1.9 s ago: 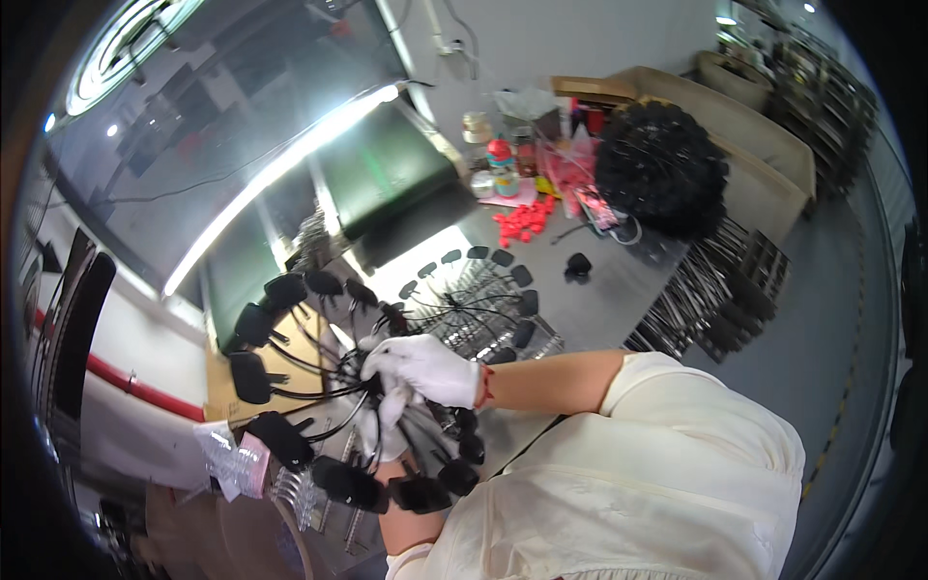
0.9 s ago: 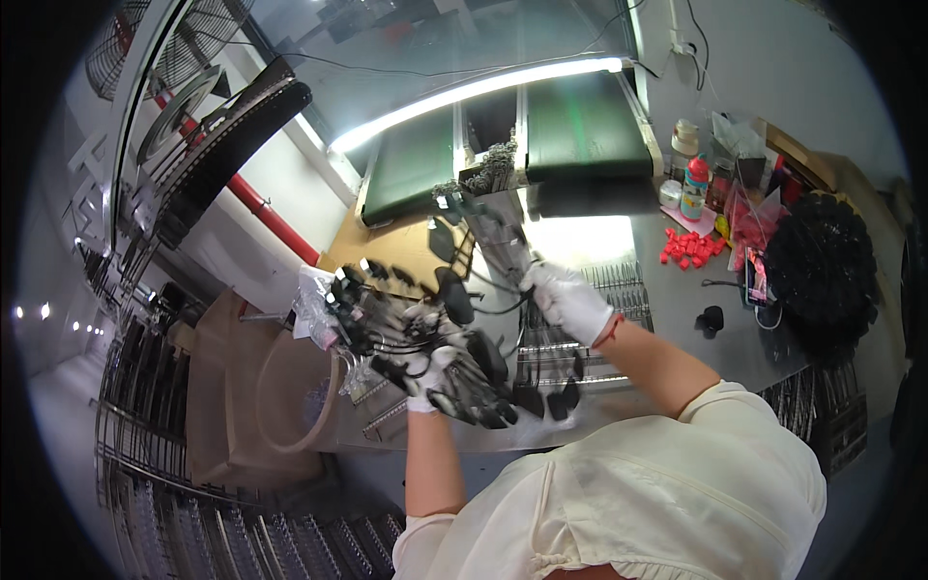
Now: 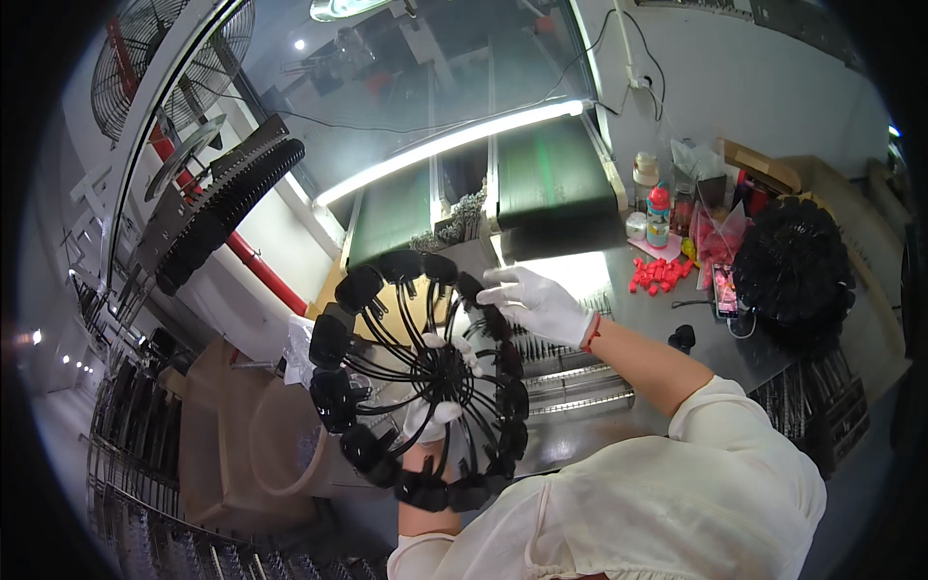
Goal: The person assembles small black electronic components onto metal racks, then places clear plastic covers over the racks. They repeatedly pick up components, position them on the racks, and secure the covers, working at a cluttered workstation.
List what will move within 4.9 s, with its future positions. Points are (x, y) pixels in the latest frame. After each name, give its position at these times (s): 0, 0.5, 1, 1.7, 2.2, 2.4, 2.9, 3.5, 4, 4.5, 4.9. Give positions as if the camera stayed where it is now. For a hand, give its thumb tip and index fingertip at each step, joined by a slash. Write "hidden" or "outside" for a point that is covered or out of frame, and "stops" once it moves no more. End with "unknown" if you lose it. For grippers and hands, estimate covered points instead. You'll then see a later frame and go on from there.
bunch of black spoked lens wheels: (432, 374) (473, 411) (475, 391) (470, 371) (493, 396) (500, 408) (464, 400) (438, 399) (438, 387) (485, 369) (392, 365)
stack of dark lenses: hidden hidden hidden hidden (529, 292) (554, 311) (495, 303) (516, 302) (591, 384) (527, 334) (654, 301)
left hand: (461, 416)/(445, 338) (487, 435)/(498, 369) (467, 421)/(503, 374) (487, 413)/(486, 358) (496, 444)/(530, 379) (505, 435)/(520, 366) (477, 379)/(503, 381) (467, 401)/(482, 374) (464, 401)/(454, 344) (493, 374)/(482, 314) (400, 364)/(384, 315)
right hand: (499, 319)/(479, 305) (542, 353)/(532, 349) (536, 307)/(510, 279) (673, 347)/(676, 334) (548, 308)/(518, 300) (561, 344)/(557, 342) (513, 313)/(490, 304) (534, 331)/(514, 329) (593, 387)/(585, 388) (541, 345)/(533, 337) (652, 311)/(655, 295)

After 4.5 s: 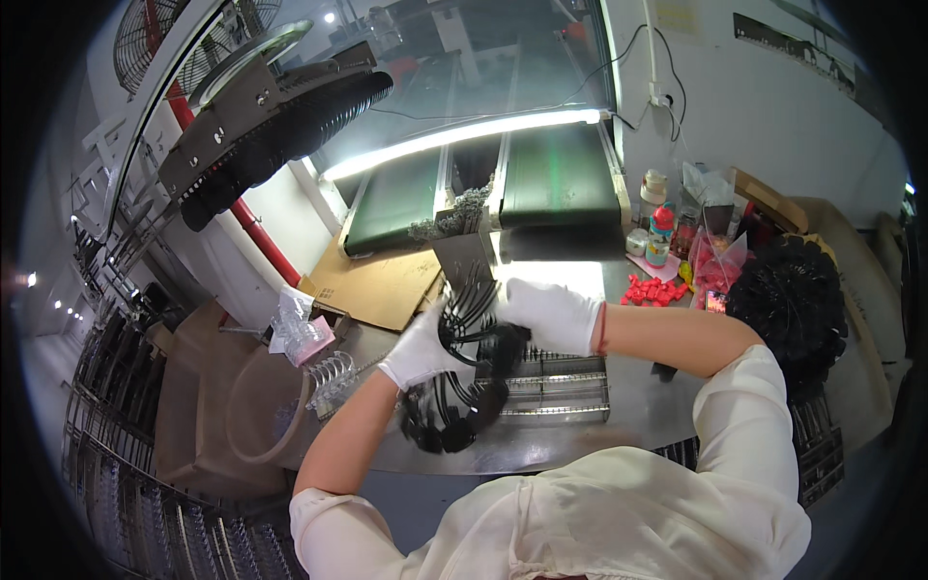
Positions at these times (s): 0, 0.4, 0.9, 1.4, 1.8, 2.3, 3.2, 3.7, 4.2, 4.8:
bunch of black spoked lens wheels: (464, 362) (372, 347) (431, 340) (428, 357) (449, 349) (459, 350) (496, 336) (527, 341) (546, 348) (546, 344)
stack of dark lenses: (508, 333) (643, 319) (652, 337) stops
stack of dark lenses: hidden hidden hidden (493, 345) (498, 345) (503, 363) (539, 385) (547, 392) (557, 403) (577, 426)
left hand: (472, 369)/(469, 308) (379, 346)/(371, 297) (441, 361)/(428, 289) (452, 339)/(461, 314) (474, 332)/(472, 304) (477, 329)/(472, 298) (529, 344)/(499, 282) (548, 353)/(522, 268) (552, 351)/(554, 275) (546, 358)/(572, 338)
right hand: (522, 347)/(515, 338) (640, 328)/(646, 314) (518, 322)/(512, 279) (500, 345)/(495, 338) (507, 360)/(505, 352) (495, 379)/(490, 360) (519, 392)/(511, 384) (533, 393)/(519, 391) (542, 405)/(527, 399) (567, 418)/(541, 411)

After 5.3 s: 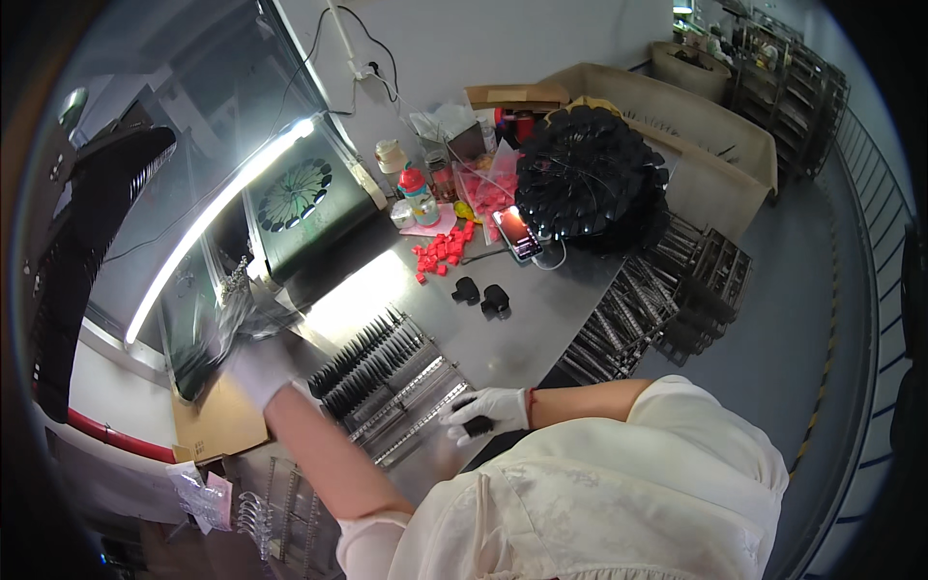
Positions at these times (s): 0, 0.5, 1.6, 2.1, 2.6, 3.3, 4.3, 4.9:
stack of dark lenses: (477, 425) (448, 400) (415, 454) (393, 465) (361, 488) (368, 487) (387, 468) (402, 460)
left hand: (250, 292)/(245, 286) (420, 387)/(453, 423) (443, 453)/(448, 446) (413, 469)/(411, 453) (359, 475)/(368, 468) (366, 474)/(376, 467) (397, 456)/(403, 443) (410, 456)/(404, 441)
right hand: (447, 420)/(440, 415) (451, 407)/(448, 392) (415, 468)/(401, 465) (403, 479)/(377, 450) (363, 437)/(343, 412) (382, 440)/(360, 432) (412, 412)/(385, 382) (434, 455)/(392, 428)

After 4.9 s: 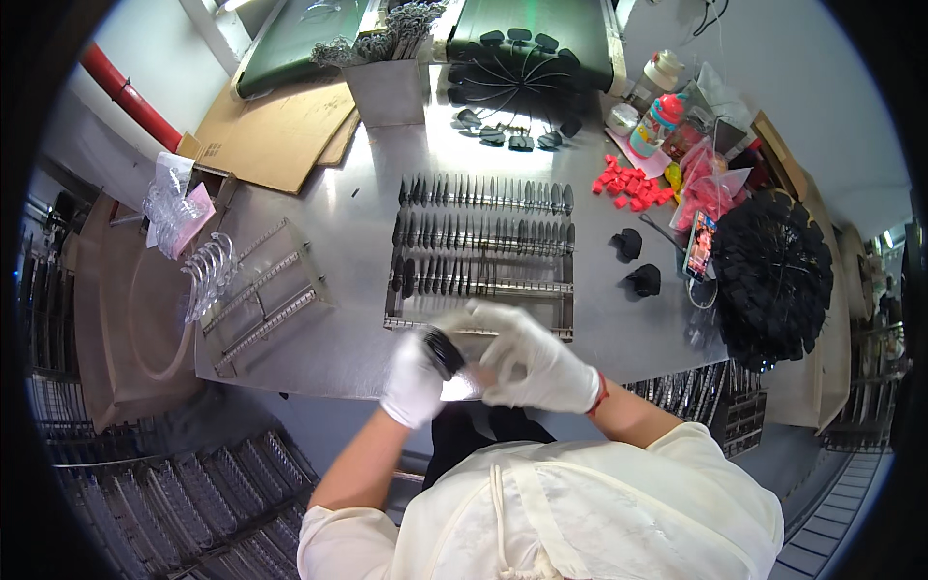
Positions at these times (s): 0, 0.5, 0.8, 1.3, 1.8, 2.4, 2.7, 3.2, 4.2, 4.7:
stack of dark lenses: (444, 352) (539, 279) (506, 286) (532, 289) hidden hidden hidden hidden hidden hidden
left hand: (456, 354)/(465, 334) (435, 317)/(414, 280) (444, 307)/(431, 257) (430, 300)/(416, 253) (411, 300)/(418, 268) (407, 301)/(420, 267) (408, 293)/(410, 251) (406, 304)/(415, 263) (354, 266)/(342, 224) (347, 51)/(339, 54)
right hand: (492, 384)/(479, 322) (535, 303)/(534, 257) (500, 299)/(494, 275) (535, 310)/(526, 286) (564, 313)/(552, 275) (568, 316)/(558, 270) (561, 310)/(557, 262) (566, 300)/(572, 251) (581, 337)/(599, 302) (566, 323)/(575, 311)

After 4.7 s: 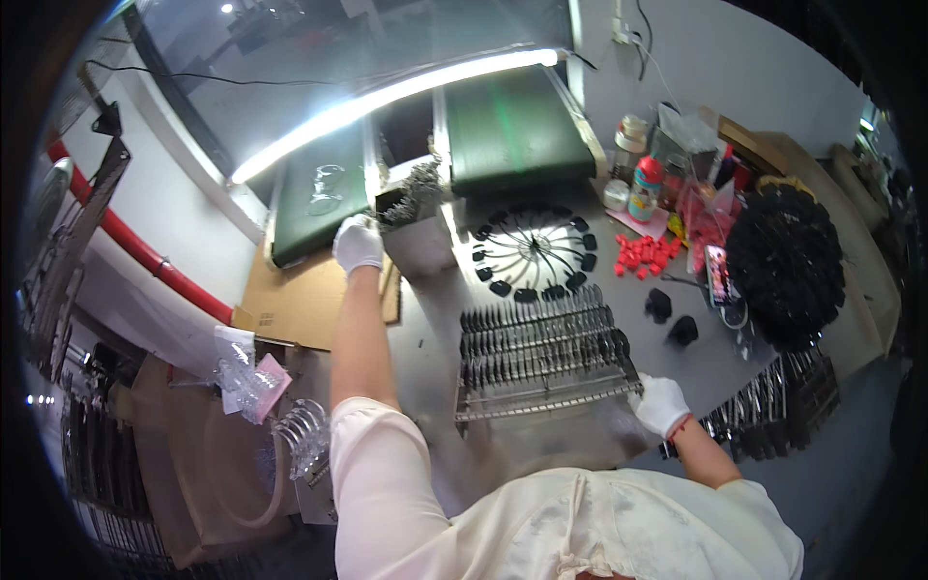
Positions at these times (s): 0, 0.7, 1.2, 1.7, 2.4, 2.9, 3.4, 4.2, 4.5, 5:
metal rack with dark lenses: (545, 355) (549, 368) (569, 373) (573, 369) (566, 365) (547, 371) (546, 364) (550, 357) stops
stack of dark lenses: (683, 331) (683, 331) (683, 331) (683, 331) (683, 331) (683, 331) (683, 331) (683, 331) (669, 326) (554, 436)
thin metal rod: hidden (420, 410) (398, 396) (438, 407) (501, 398) hidden hidden hidden hidden hidden
left hand: (373, 219)/(366, 223) (381, 407)/(390, 406) (363, 384)/(377, 388) (392, 402)/(407, 406) (455, 390)/(469, 404) (458, 404)/(466, 397) (459, 402)/(465, 395) (469, 410)/(464, 393) (462, 416)/(454, 401) (571, 453)/(580, 425)
right hand: (630, 395)/(635, 381) (632, 408)/(634, 388) (659, 403)/(657, 381) (666, 385)/(662, 369) (655, 387)/(654, 371) (624, 405)/(629, 384) (618, 378)/(625, 379) (682, 325)/(695, 306) (673, 334)/(674, 321) (556, 460)/(544, 418)

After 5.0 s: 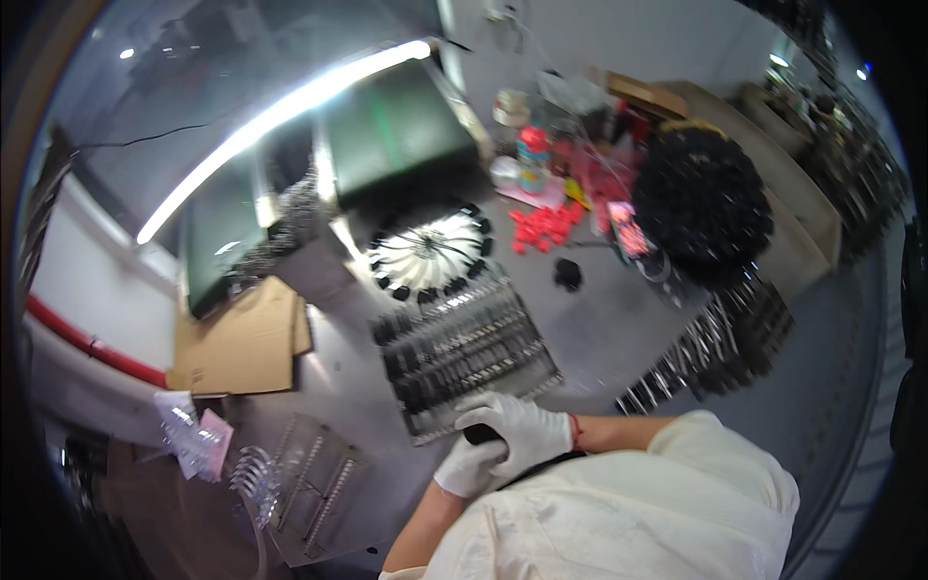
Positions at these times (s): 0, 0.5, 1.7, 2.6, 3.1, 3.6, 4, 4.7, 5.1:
stack of dark lenses: (481, 434) (457, 427) (406, 466) (401, 475) (471, 461) (452, 470) (473, 454) (527, 462) (515, 403)
left hand: (505, 446)/(508, 416) (482, 437)/(495, 438) (415, 452)/(423, 441) (404, 463)/(410, 451) (460, 441)/(453, 417) (446, 448)/(435, 427) (459, 449)/(460, 416) (544, 470)/(552, 468) (463, 441)/(453, 404)
right hand: (491, 457)/(465, 418) (454, 442)/(432, 427) (442, 440)/(421, 412) (505, 422)/(481, 399) (494, 423)/(468, 407) (493, 430)/(470, 414) (510, 421)/(484, 399) (536, 477)/(507, 447) (510, 415)/(495, 397)

